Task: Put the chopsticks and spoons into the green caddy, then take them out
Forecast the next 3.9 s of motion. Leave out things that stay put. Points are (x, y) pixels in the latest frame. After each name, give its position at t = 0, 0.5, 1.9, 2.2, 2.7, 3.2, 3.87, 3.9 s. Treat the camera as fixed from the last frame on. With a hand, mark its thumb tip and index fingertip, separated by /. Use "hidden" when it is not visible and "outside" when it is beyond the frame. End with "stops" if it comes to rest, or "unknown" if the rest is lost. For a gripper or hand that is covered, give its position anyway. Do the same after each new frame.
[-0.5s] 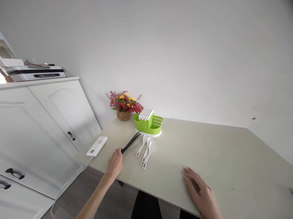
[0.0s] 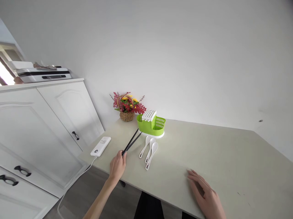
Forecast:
pair of black chopsticks: (130, 142) (128, 142) (172, 154) (173, 154) (177, 156) (172, 161) stops
left hand: (125, 154)/(124, 154) (127, 153)/(128, 157) (169, 162)/(167, 162) (169, 169)/(168, 162) (171, 170)/(170, 167) (165, 157)/(159, 149) (150, 151)/(144, 148) (150, 150)/(145, 148)

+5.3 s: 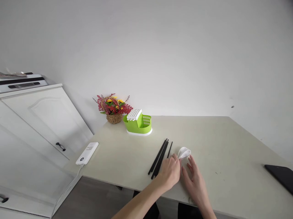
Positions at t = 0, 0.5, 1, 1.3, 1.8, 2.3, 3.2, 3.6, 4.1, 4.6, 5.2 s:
bunch of white spoons: (182, 155) (184, 155) (184, 158) (181, 162) stops
green and white caddy: (138, 123) (138, 123) (138, 123) (138, 123) (142, 124) (173, 125) (175, 125) stops
left hand: (180, 160)/(177, 162) (177, 165)/(179, 164) (183, 163)/(175, 158) (155, 125)/(150, 120) (144, 119)/(141, 115) (181, 121)/(176, 114) (144, 153)/(141, 161) (150, 162)/(146, 167) (151, 165)/(147, 168) stops
right hand: (183, 167)/(189, 156) (183, 167)/(189, 156) (186, 167)/(189, 160) (185, 169)/(186, 164) (185, 168)/(185, 165) (184, 169)/(183, 166) (182, 170)/(181, 171) stops

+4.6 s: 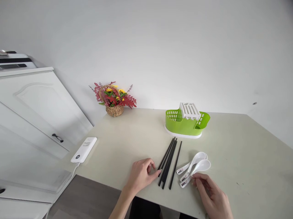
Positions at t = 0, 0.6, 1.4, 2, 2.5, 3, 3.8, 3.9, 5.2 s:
pair of black chopsticks: (166, 156) (166, 156) (165, 154) (159, 151) (135, 145) (132, 144) (168, 163) (165, 157) (168, 150)
left hand: (159, 171)/(154, 172) (158, 169)/(154, 171) (159, 166)/(155, 167) (150, 158)/(147, 159) (127, 152)/(124, 154) (124, 154)/(124, 158) (142, 177)/(143, 192) (140, 174)/(143, 187) (145, 170)/(146, 183)
right hand: (195, 181)/(193, 179) (196, 180)/(194, 179) (196, 181)/(194, 179) (196, 181)/(194, 180) (196, 181)/(193, 179) (196, 182)/(194, 180) (172, 152)/(165, 154) (173, 143)/(166, 152) (185, 129)/(176, 136)

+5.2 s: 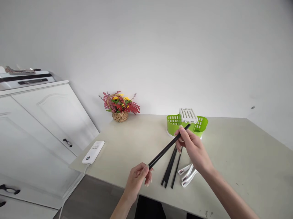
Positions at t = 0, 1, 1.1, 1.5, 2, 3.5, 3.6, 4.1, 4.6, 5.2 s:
pair of black chopsticks: (168, 147) (172, 148) (172, 147) (177, 145) (189, 103) (183, 115) stops
pair of black chopsticks: (169, 167) (169, 167) (169, 167) (169, 167) (169, 167) (169, 167) (169, 167) (169, 167) (169, 167) (170, 159)
left hand: (148, 165)/(150, 178) (153, 166)/(156, 172) (153, 164)/(157, 168) (158, 163)/(161, 167) (150, 139)/(148, 136) (151, 139)/(148, 133) (151, 139)/(148, 133) (151, 138)/(149, 132) (164, 152)/(163, 145) (172, 161)/(169, 157)
right hand: (180, 128)/(175, 136) (183, 131)/(181, 138) (184, 130)/(184, 139) (189, 128)/(189, 137) (193, 91)/(196, 99) unknown

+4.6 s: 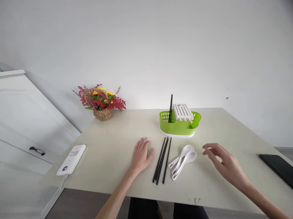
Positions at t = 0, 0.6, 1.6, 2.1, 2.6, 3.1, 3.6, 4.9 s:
pair of black chopsticks: (159, 160) (159, 158) (145, 149) (140, 147) (153, 144) (163, 164) (168, 171) (174, 159)
left hand: (153, 150)/(152, 142) (162, 159)/(158, 156) (143, 154)/(142, 154) (138, 153)/(141, 154) (156, 151)/(155, 152) (168, 163)/(165, 164) (172, 169)/(169, 170) (175, 152)/(175, 155)
right hand: (206, 150)/(204, 149) (208, 161)/(206, 161) (209, 162)/(206, 161) (209, 162)/(206, 161) (206, 165)/(201, 163) (186, 187)/(171, 200) (185, 192)/(191, 217) (204, 185)/(190, 179)

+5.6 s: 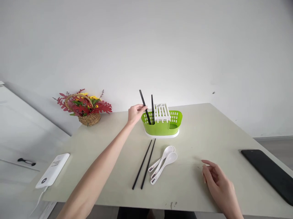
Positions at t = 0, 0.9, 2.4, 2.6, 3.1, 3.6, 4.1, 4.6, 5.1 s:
pair of black chopsticks: (146, 108) (150, 113) stops
pair of black chopsticks: (146, 164) (146, 164) (126, 155) (111, 157) (109, 162) (112, 159) (113, 160) (119, 174) (131, 170)
left hand: (149, 106)/(147, 109) (146, 109)/(145, 109) (124, 157)/(128, 155) (119, 155)/(119, 152) (117, 161)/(119, 158) (119, 160)/(121, 158) (121, 161)/(125, 160) (124, 166)/(128, 162) (136, 166)/(138, 162)
right hand: (204, 167)/(202, 164) (201, 166)/(201, 165) (201, 171)/(199, 167) (200, 172)/(199, 168) (200, 172)/(199, 168) (200, 172)/(200, 169) (197, 172)/(198, 169) (142, 194)/(141, 207) (152, 188)/(150, 193)

